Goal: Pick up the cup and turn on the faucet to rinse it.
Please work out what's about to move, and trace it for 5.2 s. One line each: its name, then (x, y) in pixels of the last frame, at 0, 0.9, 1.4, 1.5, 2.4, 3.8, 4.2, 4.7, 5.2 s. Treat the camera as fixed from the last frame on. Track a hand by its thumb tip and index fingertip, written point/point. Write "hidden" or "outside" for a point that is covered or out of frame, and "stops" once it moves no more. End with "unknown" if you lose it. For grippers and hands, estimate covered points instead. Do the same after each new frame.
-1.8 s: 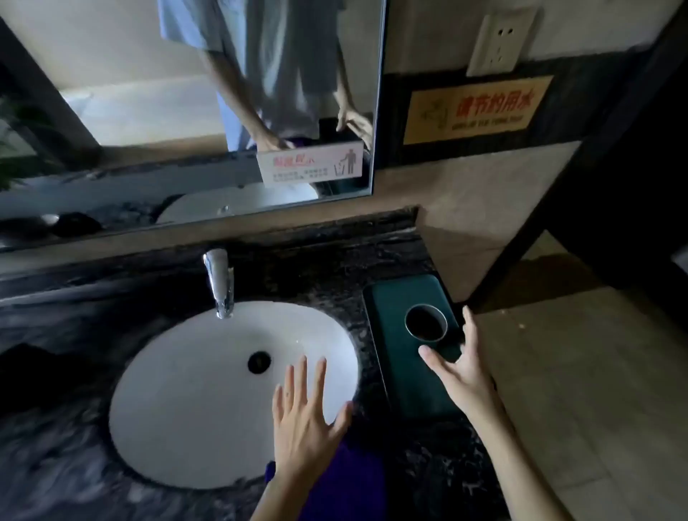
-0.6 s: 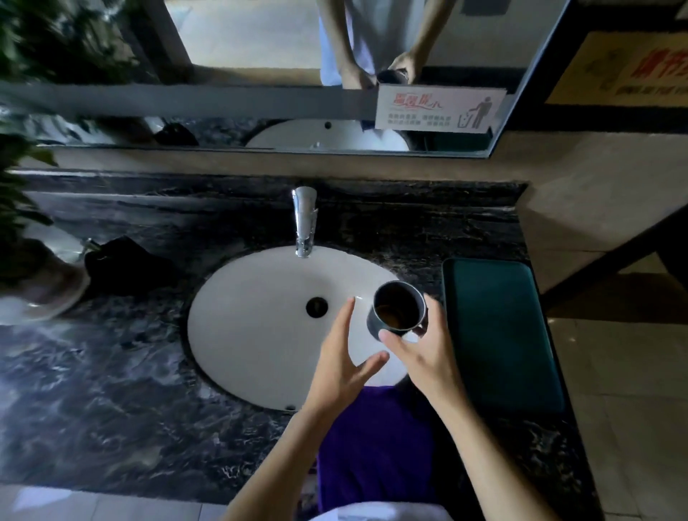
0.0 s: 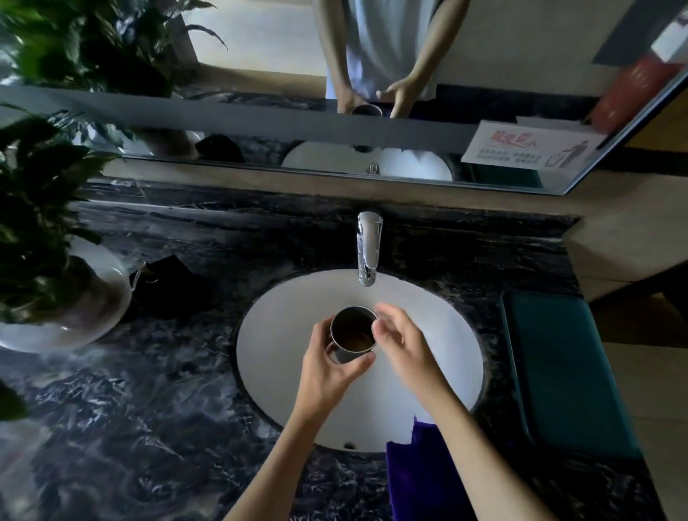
dark green metal cup: (353, 332) (341, 306) (357, 304) (365, 305) (353, 302) (355, 307) stops
left hand: (373, 353)/(344, 320) (356, 320)/(337, 292) (370, 323)/(354, 294) (377, 321)/(361, 293) (365, 317)/(352, 290) (354, 288)/(367, 306) (360, 285)/(366, 299) (351, 284)/(369, 301) (358, 285)/(369, 295)
right hand: (370, 320)/(373, 306) (371, 245)/(370, 254) (404, 289)/(400, 284) (399, 311)/(393, 301) (379, 305)/(369, 295) (364, 289)/(364, 292) (374, 294)/(363, 306) (374, 297)/(364, 305) (378, 298)/(365, 308)

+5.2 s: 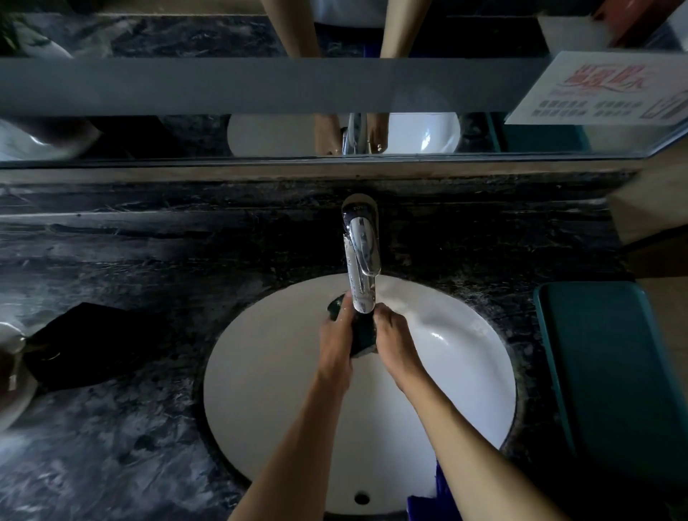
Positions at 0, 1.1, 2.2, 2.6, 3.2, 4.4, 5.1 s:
left hand: (351, 294)/(367, 304) (339, 299)/(362, 311) (343, 301)/(367, 307) (339, 307)/(367, 312) (348, 317)/(375, 319) (366, 299)/(370, 321) (379, 319)/(364, 303)
right hand: (379, 310)/(364, 324) (365, 305)/(361, 310) (337, 328)/(347, 305) (337, 332)/(346, 308) (349, 315)/(357, 317) (367, 303)/(370, 318) (384, 309)/(353, 324)

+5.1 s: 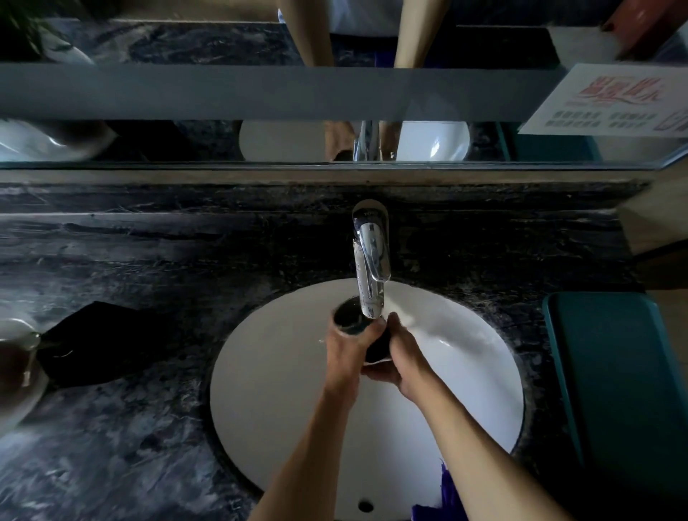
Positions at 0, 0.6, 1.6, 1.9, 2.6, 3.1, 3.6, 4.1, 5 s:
dark green metal cup: (362, 330) (361, 325) (361, 326) (368, 325) (367, 328) (367, 335) (364, 330) (370, 351) (363, 326)
left hand: (386, 324)/(372, 308) (382, 345)/(360, 304) (378, 348)/(358, 307) (378, 351)/(361, 308) (378, 356)/(361, 310) (381, 358)/(364, 315) (382, 351)/(361, 309) (381, 323)/(382, 334) (355, 303)/(369, 322)
right hand: (391, 315)/(360, 328) (370, 332)/(363, 313) (372, 334)/(364, 312) (376, 335)/(367, 310) (376, 339)/(368, 312) (379, 343)/(369, 319) (375, 335)/(366, 312) (376, 330)/(362, 325) (368, 304)/(364, 319)

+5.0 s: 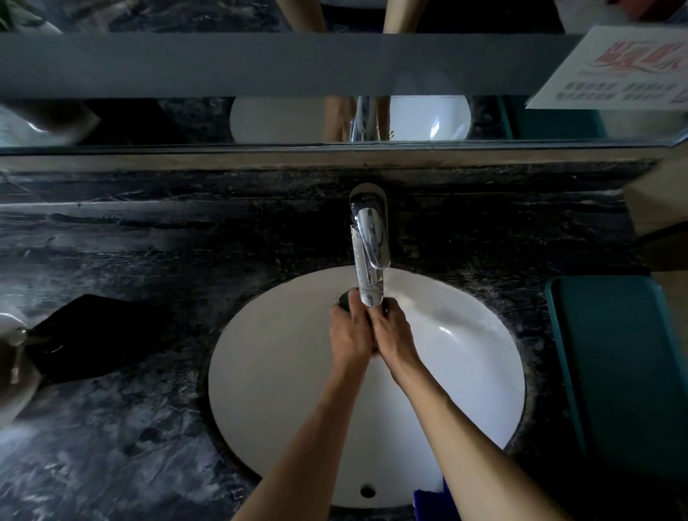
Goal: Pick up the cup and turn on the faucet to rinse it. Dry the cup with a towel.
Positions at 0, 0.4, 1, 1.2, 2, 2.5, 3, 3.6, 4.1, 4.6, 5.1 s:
dark green metal cup: (362, 315) (361, 320) (363, 327) (365, 330) (355, 314) (354, 313) (368, 320) (367, 325) (346, 324) (345, 353) (331, 370)
left hand: (354, 291)/(368, 311) (332, 305)/(362, 326) (344, 303)/(374, 319) (375, 306)/(382, 313) (374, 334)/(353, 296) (375, 335)/(356, 297) (382, 343)/(367, 301) (382, 313)/(382, 311) (349, 303)/(353, 319) (338, 325)/(348, 339) (319, 345)/(332, 356)
right hand: (367, 292)/(364, 307) (363, 300)/(363, 312) (370, 305)/(365, 313) (385, 306)/(367, 317) (391, 313)/(377, 309) (394, 314)/(385, 307) (390, 315)/(374, 309) (387, 303)/(359, 311) (381, 321)/(363, 313) (383, 255)/(377, 280) (382, 274)/(374, 303)

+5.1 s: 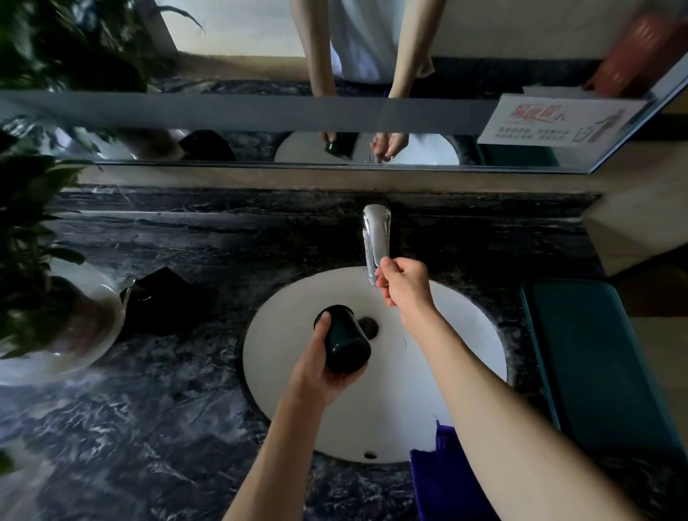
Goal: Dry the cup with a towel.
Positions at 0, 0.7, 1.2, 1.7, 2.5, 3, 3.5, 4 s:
dark green metal cup: (343, 339) (352, 361) (363, 396) (373, 411) (378, 365) (389, 364) (393, 360) (405, 365)
purple towel: (449, 479) (449, 479) (449, 479) (469, 479) (412, 370) (413, 359) (415, 349) (422, 348)
left hand: (335, 315)/(345, 332) (361, 344)/(349, 341) (373, 380)/(360, 375) (388, 399)/(365, 384) (395, 347)/(389, 339) (409, 332)/(413, 340) (376, 308)/(394, 337) (385, 317)/(419, 326)
right hand: (385, 262)/(379, 280) (420, 369)/(425, 341) outside/(452, 491) outside/(452, 483) (455, 365)/(406, 350) (412, 347)/(416, 301) (418, 329)/(419, 287) (451, 309)/(420, 301)

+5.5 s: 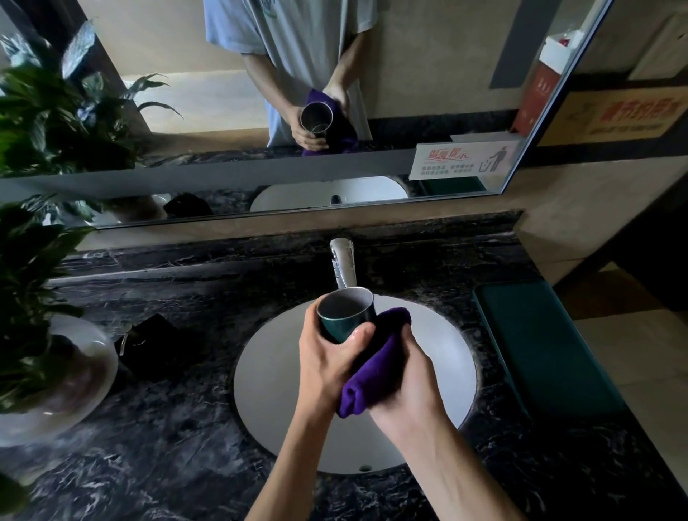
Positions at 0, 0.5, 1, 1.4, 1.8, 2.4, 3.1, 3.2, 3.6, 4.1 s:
dark green metal cup: (347, 323) (336, 310) (346, 315) (370, 339) (366, 340) (366, 324) (365, 312) (365, 312) (372, 306) (382, 302)
purple towel: (376, 362) (369, 349) (379, 345) (392, 345) (388, 352) (356, 346) (346, 330) (343, 337) (360, 313) (357, 315)
left hand: (369, 327)/(346, 300) (352, 309)/(334, 292) (364, 315)/(342, 302) (359, 308)/(369, 293) (334, 302)/(335, 284) (349, 303)/(368, 319) (347, 291)/(358, 297) (334, 299)/(355, 304) (355, 295)/(367, 277) (364, 294)/(345, 266)
right hand: (402, 321)/(350, 329) (384, 317)/(357, 308) (386, 314)/(366, 303) (393, 288)/(356, 302) (364, 319)/(361, 294) (370, 304)/(364, 287) (375, 294)/(386, 260) (378, 298)/(392, 263) (376, 298)/(395, 255) (376, 297)/(393, 264)

